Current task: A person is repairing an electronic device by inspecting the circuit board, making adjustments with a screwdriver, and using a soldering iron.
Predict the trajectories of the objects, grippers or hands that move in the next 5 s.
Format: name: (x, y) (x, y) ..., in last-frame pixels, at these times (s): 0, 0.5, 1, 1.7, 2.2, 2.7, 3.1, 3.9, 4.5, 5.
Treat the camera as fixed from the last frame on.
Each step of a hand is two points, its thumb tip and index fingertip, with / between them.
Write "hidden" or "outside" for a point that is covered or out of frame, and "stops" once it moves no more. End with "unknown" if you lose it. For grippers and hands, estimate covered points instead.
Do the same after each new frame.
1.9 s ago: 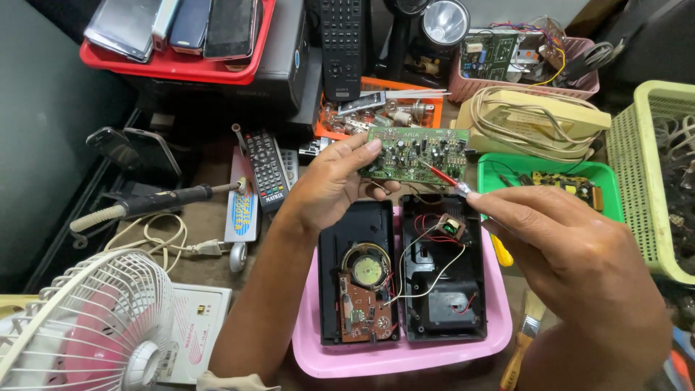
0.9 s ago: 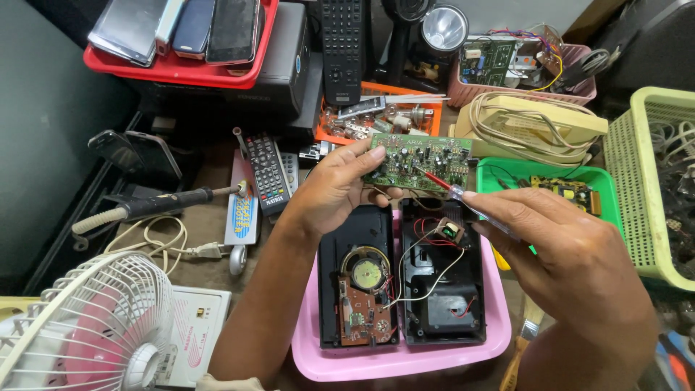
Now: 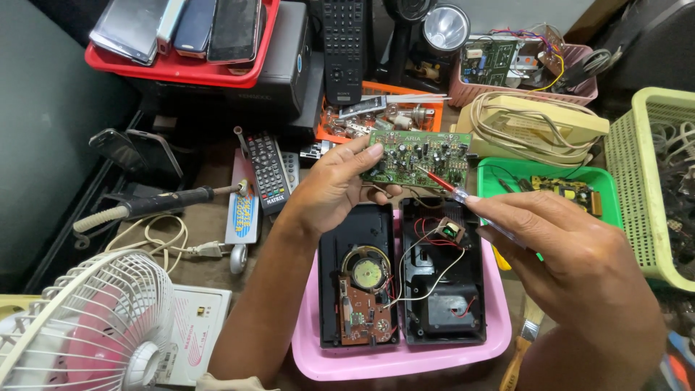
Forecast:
red screwdriver with clear handle: (476, 205) (475, 206) (474, 206) (486, 202) (518, 188) (518, 190) (502, 197) (501, 197) (478, 220) (504, 207)
left hand: (381, 150)/(396, 149) (380, 151)/(395, 148) (379, 151)/(392, 150) (381, 151)/(395, 150) (380, 147)/(390, 145) (382, 146)/(391, 145) (381, 147)/(395, 143) (383, 150)/(396, 146) (385, 150)/(397, 137) (382, 148)/(401, 135)
right hand: (489, 237)/(473, 201) (487, 236)/(470, 202) (481, 237)/(467, 201) (496, 233)/(481, 196) (516, 209)/(528, 174) (514, 212)/(529, 176) (493, 225)/(504, 186) (496, 228)/(504, 185) (477, 248)/(479, 212) (500, 234)/(502, 201)

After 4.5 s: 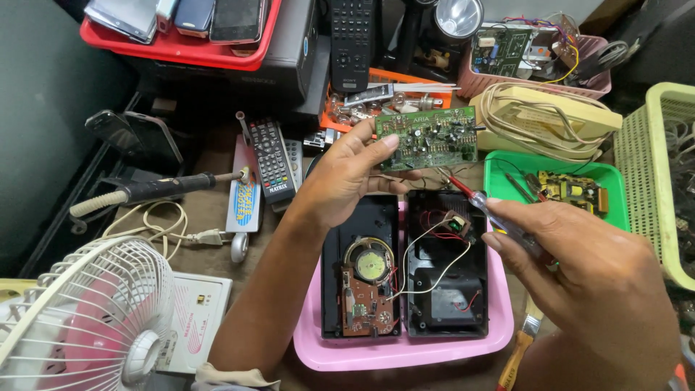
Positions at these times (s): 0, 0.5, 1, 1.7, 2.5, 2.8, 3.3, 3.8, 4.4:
green circuit board: (427, 139) (432, 141) (438, 154) (454, 168) (458, 163) (453, 158) (455, 165) stops
red screwdriver with clear handle: (492, 213) (519, 201) (563, 204) (554, 173) (539, 178) (659, 178) (629, 185) (594, 189) (573, 168)
left hand: (396, 139)/(407, 126) (392, 136)/(411, 124) (399, 140)/(421, 130) (412, 152)/(431, 137) (428, 180)/(440, 161) (422, 178)/(429, 166) (424, 182)/(429, 166) (426, 183)/(433, 169) (426, 183)/(435, 167)
right hand: (489, 242)/(493, 204) (514, 228)/(517, 194) (562, 181)/(580, 192) (517, 166)/(523, 133) (486, 205)/(500, 129) (633, 127)/(624, 114) outside/(673, 100) (691, 174)/(602, 174) (665, 195)/(579, 162)

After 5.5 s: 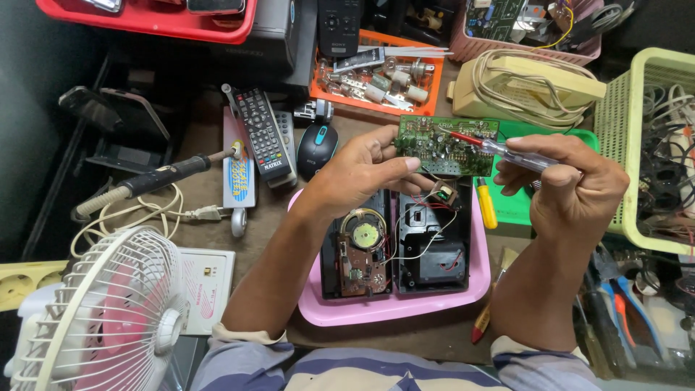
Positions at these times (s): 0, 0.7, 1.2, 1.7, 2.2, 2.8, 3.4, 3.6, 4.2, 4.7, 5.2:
right hand: (554, 177)/(518, 144) (557, 178)/(519, 147) (555, 179)/(518, 148) (554, 177)/(518, 146) (553, 176)/(520, 146) (559, 176)/(521, 148) (557, 175)/(523, 148) (561, 180)/(524, 151) (536, 172)/(524, 148) (535, 169)/(524, 148) (525, 159)/(528, 146)

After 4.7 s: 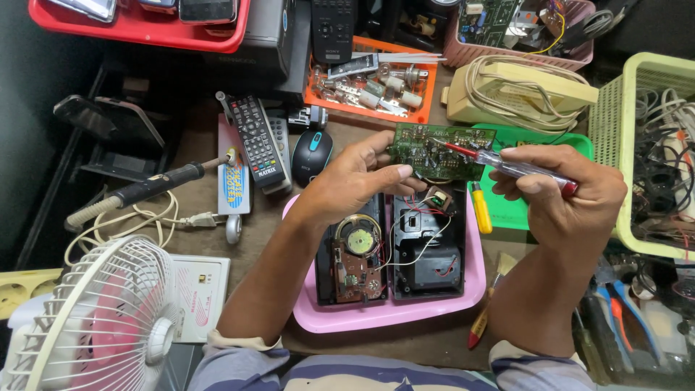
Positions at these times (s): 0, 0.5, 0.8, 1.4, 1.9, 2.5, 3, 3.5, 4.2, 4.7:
right hand: (525, 176)/(515, 154) (516, 166)/(519, 153) stops

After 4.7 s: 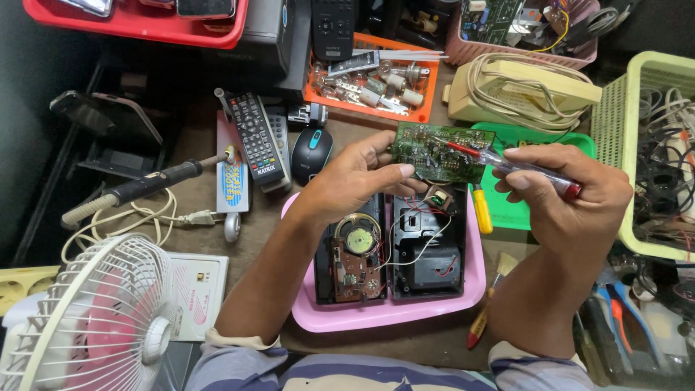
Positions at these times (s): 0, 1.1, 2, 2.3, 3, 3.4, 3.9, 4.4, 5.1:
green circuit board: (443, 153) (444, 153) (444, 154) (444, 154) (444, 154) (440, 152) (432, 143) stops
red screwdriver with clear handle: (503, 163) (500, 164) (503, 163) (502, 163) (501, 162) (528, 146) (511, 105) (503, 104) (497, 107)
left hand: (411, 170)/(424, 147) (412, 170)/(425, 150) (411, 171)/(423, 151) (412, 171)/(424, 150) (412, 170)/(424, 151) (410, 168)/(419, 152) (402, 161)/(414, 139) (396, 145)/(415, 137) (392, 139)/(406, 148)
right hand: (514, 168)/(515, 154) (511, 171)/(513, 155) (514, 169)/(515, 155) (511, 169)/(513, 155) (510, 166)/(511, 155) (538, 157)/(539, 135) (456, 190)/(494, 110) (456, 176)/(486, 108) (452, 180)/(483, 113)

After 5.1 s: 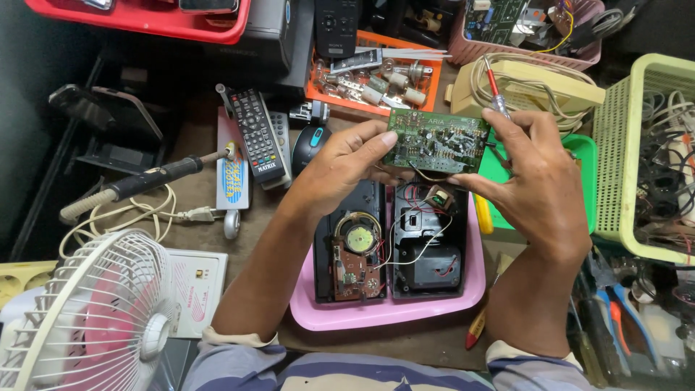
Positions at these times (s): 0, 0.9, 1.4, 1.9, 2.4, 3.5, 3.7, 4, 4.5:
left hand: (394, 138)/(408, 147) (389, 129)/(420, 140) (392, 134)/(418, 142) (392, 130)/(421, 137) (402, 143)/(400, 153) (398, 138)/(407, 151) (398, 142)/(378, 161) (402, 142)/(368, 158) (397, 144)/(403, 153)

